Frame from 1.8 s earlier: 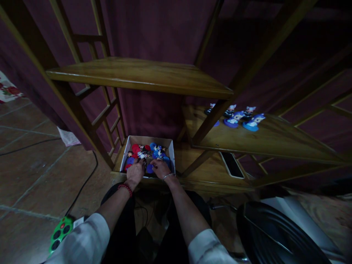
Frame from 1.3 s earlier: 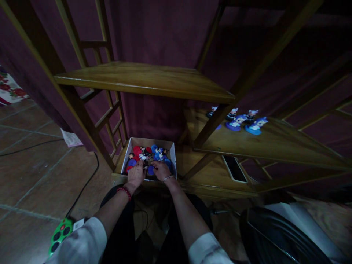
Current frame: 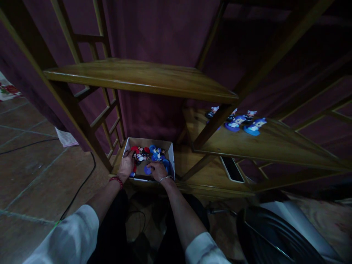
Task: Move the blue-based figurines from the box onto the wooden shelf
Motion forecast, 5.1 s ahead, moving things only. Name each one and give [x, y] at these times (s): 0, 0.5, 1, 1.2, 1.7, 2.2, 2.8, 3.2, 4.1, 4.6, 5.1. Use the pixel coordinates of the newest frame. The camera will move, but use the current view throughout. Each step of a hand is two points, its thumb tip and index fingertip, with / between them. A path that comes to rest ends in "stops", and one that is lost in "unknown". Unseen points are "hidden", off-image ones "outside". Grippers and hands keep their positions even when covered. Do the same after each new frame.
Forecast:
left hand: [132, 158]/[136, 151] [141, 168]/[146, 165] [143, 171]/[147, 169] [143, 171]/[147, 169] [151, 171]/[154, 168] [152, 172]/[157, 167] [151, 171]/[158, 167] [153, 170]/[161, 166] [153, 169]/[161, 165] [158, 157]/[163, 150] [158, 154]/[162, 150]
right hand: [152, 169]/[147, 168] [152, 169]/[146, 168] [151, 168]/[146, 167] [158, 164]/[154, 161] [165, 164]/[161, 161] [163, 164]/[159, 160] [162, 161]/[160, 159] [164, 160]/[161, 158] [164, 163]/[160, 159] [163, 164]/[159, 162] [162, 164]/[158, 162]

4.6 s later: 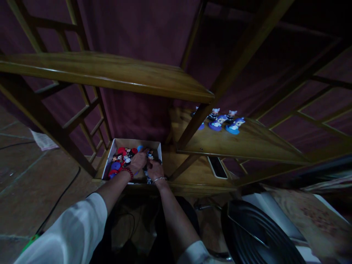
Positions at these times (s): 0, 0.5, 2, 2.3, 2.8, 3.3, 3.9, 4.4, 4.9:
left hand: [145, 158]/[150, 150] [146, 155]/[149, 151] [141, 153]/[143, 154] [141, 157]/[143, 159] [139, 161]/[142, 158] [137, 168]/[141, 158] [134, 174]/[140, 170] [138, 174]/[141, 175] [131, 173]/[135, 170]
right hand: [150, 165]/[146, 163] [149, 165]/[145, 163] [150, 163]/[145, 161] [148, 164]/[145, 161] [145, 165]/[142, 163] [143, 166]/[139, 164] [144, 167]/[141, 165] [147, 166]/[144, 162] [149, 165]/[145, 161]

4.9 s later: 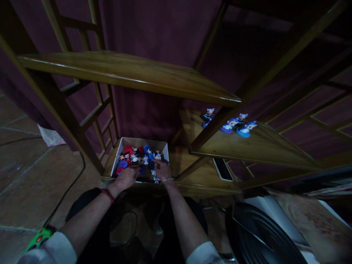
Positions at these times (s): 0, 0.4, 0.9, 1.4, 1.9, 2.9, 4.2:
white and blue figurine with blue base: [155, 176] [156, 175] [156, 175] [155, 175] [154, 175] [155, 176] [150, 168]
right hand: [157, 165]/[153, 161] [159, 164]/[156, 161] [161, 166]/[158, 163] [156, 169]/[153, 166] [157, 171]/[152, 169] [157, 173]/[152, 171] [150, 171]/[149, 166]

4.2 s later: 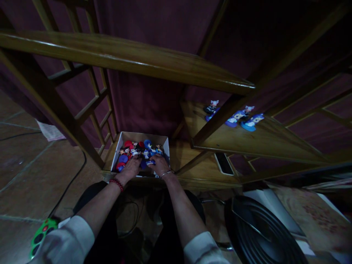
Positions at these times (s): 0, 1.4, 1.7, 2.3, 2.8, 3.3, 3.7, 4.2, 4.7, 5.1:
left hand: [140, 168]/[142, 163] [143, 167]/[146, 159] [144, 166]/[147, 159] [145, 166]/[148, 161] [146, 165]/[148, 159] [145, 166]/[149, 159] [146, 164]/[147, 159] [146, 164]/[147, 160] stops

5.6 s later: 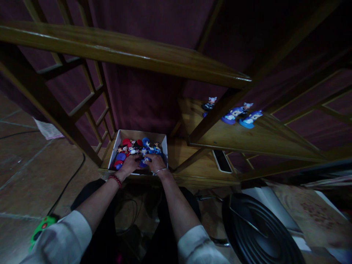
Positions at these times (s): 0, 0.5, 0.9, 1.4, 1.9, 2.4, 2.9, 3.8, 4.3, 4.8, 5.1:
left hand: [142, 162]/[145, 159] [139, 163]/[143, 160] [139, 165]/[143, 162] [139, 165]/[142, 161] [139, 163]/[142, 162] [139, 163]/[142, 160] [139, 163]/[142, 160] [138, 162]/[142, 161] [136, 165]/[138, 162] stops

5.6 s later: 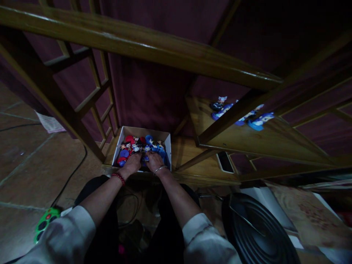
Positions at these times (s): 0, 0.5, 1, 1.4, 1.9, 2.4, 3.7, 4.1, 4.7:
dark figurine with purple-blue base: [142, 160] [143, 159] [144, 159] [145, 164] [148, 176] [156, 184] [199, 190] [187, 183] [171, 180]
white and blue figurine with blue base: [146, 158] [148, 157] [150, 155] [151, 157] [156, 167] [166, 176] [207, 186] [194, 179] [177, 180]
left hand: [139, 162]/[143, 158] [141, 160]/[144, 157] [147, 156]/[148, 154] [148, 165]/[150, 158] [153, 173]/[153, 168] [161, 179]/[162, 174] [212, 199]/[210, 189] [199, 192]/[197, 182] [179, 187]/[180, 177]
right hand: [148, 161]/[146, 156] [148, 159]/[147, 155] [149, 157]/[148, 152] [150, 161]/[148, 154] [158, 171]/[155, 156] [167, 176]/[166, 175] [210, 192]/[204, 189] [196, 186]/[191, 182] [179, 182]/[175, 180]

